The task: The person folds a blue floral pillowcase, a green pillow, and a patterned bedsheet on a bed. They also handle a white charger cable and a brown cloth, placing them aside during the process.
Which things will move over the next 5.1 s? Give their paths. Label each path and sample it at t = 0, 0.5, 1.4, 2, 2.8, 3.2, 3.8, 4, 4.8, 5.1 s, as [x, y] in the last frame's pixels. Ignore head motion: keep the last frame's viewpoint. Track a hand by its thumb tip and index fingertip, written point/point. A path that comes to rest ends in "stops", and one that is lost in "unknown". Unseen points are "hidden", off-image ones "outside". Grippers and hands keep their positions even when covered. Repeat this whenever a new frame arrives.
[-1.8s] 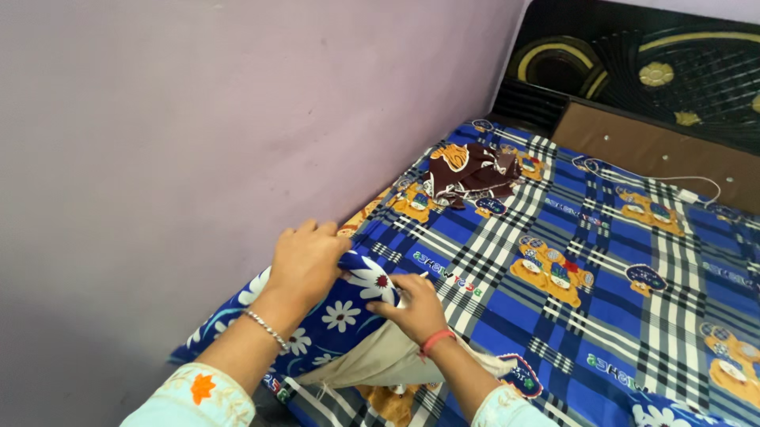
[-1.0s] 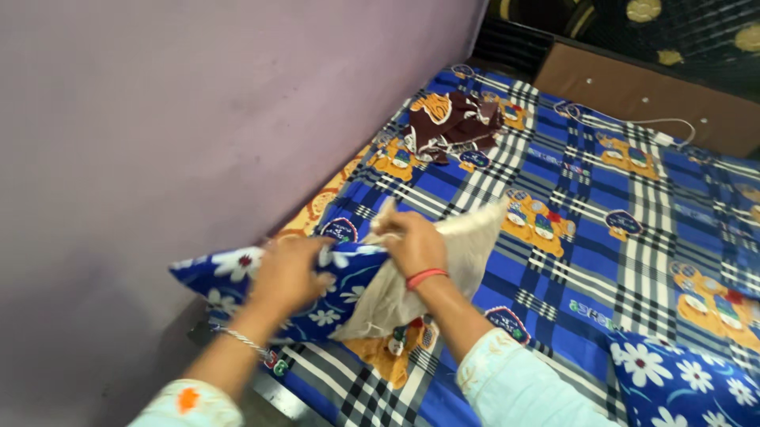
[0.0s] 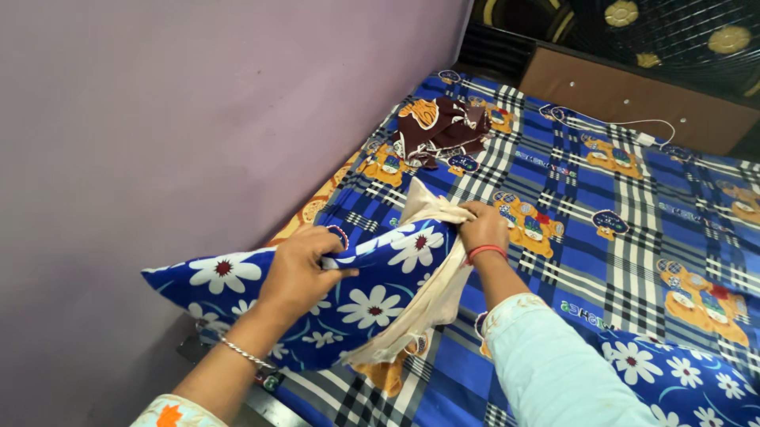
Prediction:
blue floral pillow: [315, 302] [307, 296] [354, 324] [324, 324] [314, 306] [348, 308] [379, 335] outside stops
cream and red pillowcase: [433, 273] [421, 250] [432, 274] [407, 275] [438, 305] [422, 276] [451, 318] [406, 312] [372, 305] [358, 324]
left hand: [356, 276]/[338, 255] [381, 285]/[384, 240] [353, 304]/[349, 294] [363, 286]/[353, 222] [333, 211]/[305, 195] [329, 231]/[321, 233] [383, 342]/[370, 326] [412, 343]/[378, 283] [385, 313]/[380, 302] [354, 310]/[351, 305]
right hand: [464, 218]/[463, 207] [406, 226]/[409, 208] [449, 227]/[448, 228] [403, 227]/[394, 219] [431, 243]/[430, 231] [355, 239]/[374, 233] [408, 307]/[418, 281] [384, 281]/[387, 252] [394, 327]/[394, 290] [412, 330]/[424, 314]

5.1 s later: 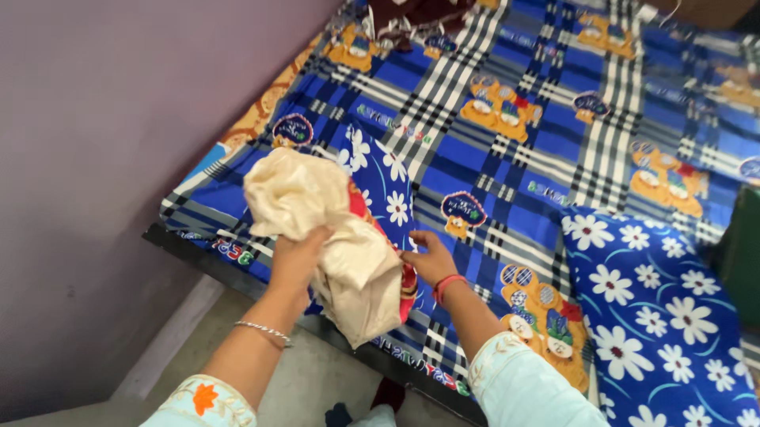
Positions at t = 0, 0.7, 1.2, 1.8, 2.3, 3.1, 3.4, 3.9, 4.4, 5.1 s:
cream and red pillowcase: [338, 243] [339, 243] [422, 248] outside outside hidden hidden hidden hidden hidden
left hand: [330, 229]/[328, 224] [340, 225]/[338, 221] [398, 259]/[333, 240] outside/[465, 380] outside unknown
right hand: [398, 246]/[410, 229] [388, 245]/[404, 240] [448, 259]/[449, 218] outside/[646, 396] outside outside unknown

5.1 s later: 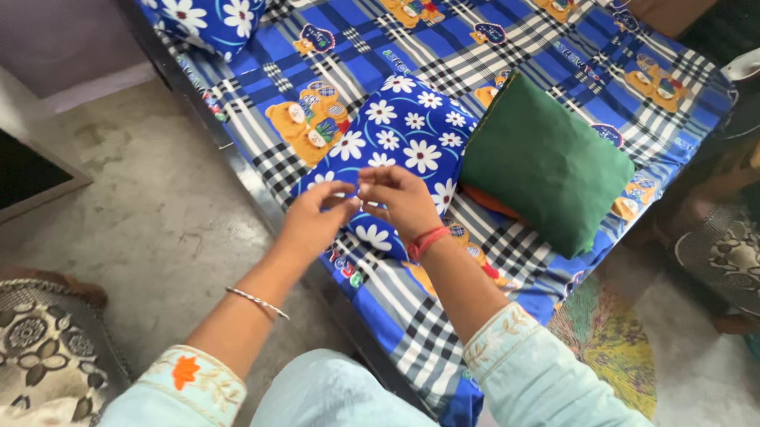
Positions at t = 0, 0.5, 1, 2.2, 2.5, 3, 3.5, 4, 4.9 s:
blue floral pillow: [208, 21] [208, 21] [208, 21] [208, 21] [208, 21] [206, 15] [204, 10] [224, 7] outside
blue floral pillow: [392, 154] [392, 154] [378, 151] [318, 58] [267, 13] [275, 13] outside outside [271, 50]
left hand: [355, 203]/[352, 191] [407, 201]/[398, 190] [398, 192]/[389, 184] [278, 49]/[287, 34] outside outside [219, 13]/[224, 16] [260, 39]/[267, 43] [250, 3]/[257, 26]
right hand: [365, 189]/[362, 176] [408, 215]/[419, 207] [405, 190]/[406, 196] [314, 52]/[323, 52] outside outside outside outside [267, 33]/[281, 41]

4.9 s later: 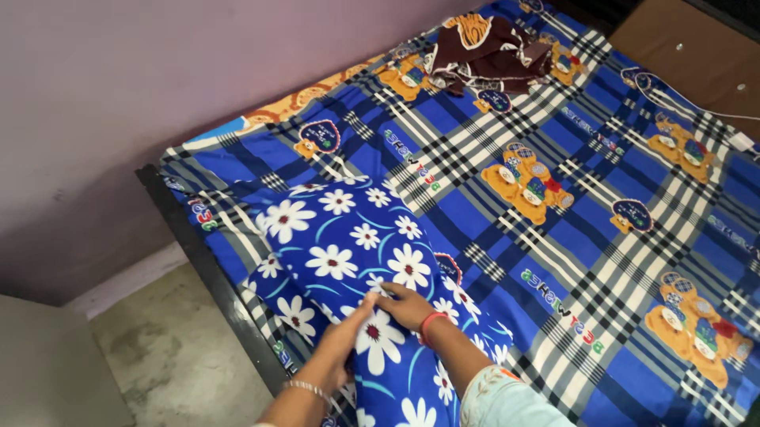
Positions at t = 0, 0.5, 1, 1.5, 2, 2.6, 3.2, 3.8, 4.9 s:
blue floral pillow: [291, 308] [291, 308] [291, 308] hidden hidden outside hidden hidden hidden
blue floral pillow: [368, 297] [360, 278] [345, 302] [345, 309] [347, 331] [372, 379] outside outside outside
left hand: [373, 302]/[373, 315] [379, 334]/[388, 324] [354, 329]/[339, 338] [344, 323]/[327, 336] [304, 344]/[308, 337] outside unknown
right hand: [374, 298]/[382, 284] [369, 312]/[365, 281] [402, 283]/[419, 244] [406, 262]/[431, 254] [414, 297]/[427, 296] outside outside unknown

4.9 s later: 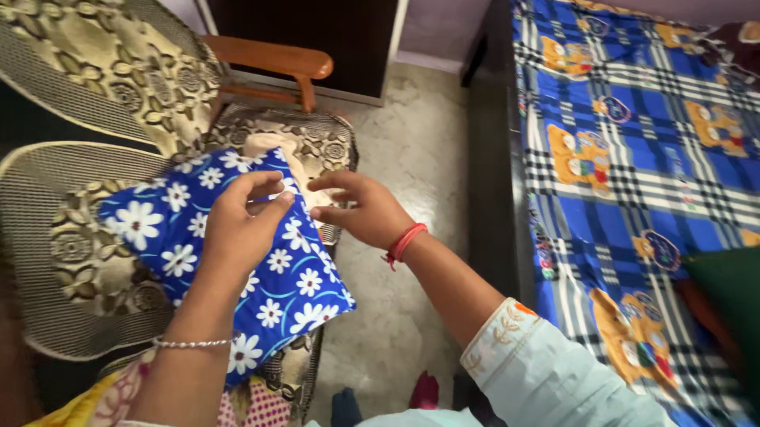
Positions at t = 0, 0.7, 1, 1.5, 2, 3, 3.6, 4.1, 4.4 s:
dark green pillow: [727, 308] [727, 308] [727, 308] [727, 308] [727, 308] [727, 308] [727, 308] outside outside
left hand: [289, 199]/[278, 179] [579, 277]/[573, 261] outside outside outside outside outside outside outside
right hand: [313, 215]/[312, 188] [594, 301]/[581, 270] outside outside outside outside outside outside outside

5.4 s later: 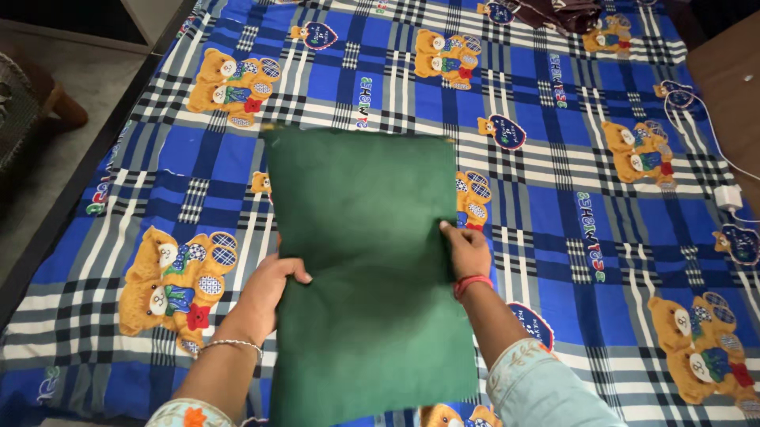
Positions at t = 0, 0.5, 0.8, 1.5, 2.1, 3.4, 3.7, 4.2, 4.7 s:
dark green pillow: [368, 273] [366, 278] [328, 286] [334, 290] [275, 351] hidden hidden outside outside
orange and green lotus pillow: [340, 388] [340, 388] [424, 328] [433, 257] [376, 271] [366, 315] [365, 318] [148, 295] outside
left hand: [303, 277]/[311, 259] [363, 303]/[329, 244] [396, 306]/[343, 232] [380, 266]/[361, 241] [324, 279]/[312, 270] [333, 293]/[307, 298] [305, 284]/[312, 297] outside/[42, 255] outside
right hand: [442, 227]/[451, 233] [431, 235]/[420, 248] [412, 234]/[392, 249] [435, 200]/[444, 203] [468, 237]/[461, 229] [431, 307]/[423, 309] [426, 281]/[428, 289] [213, 208]/[254, 208] outside

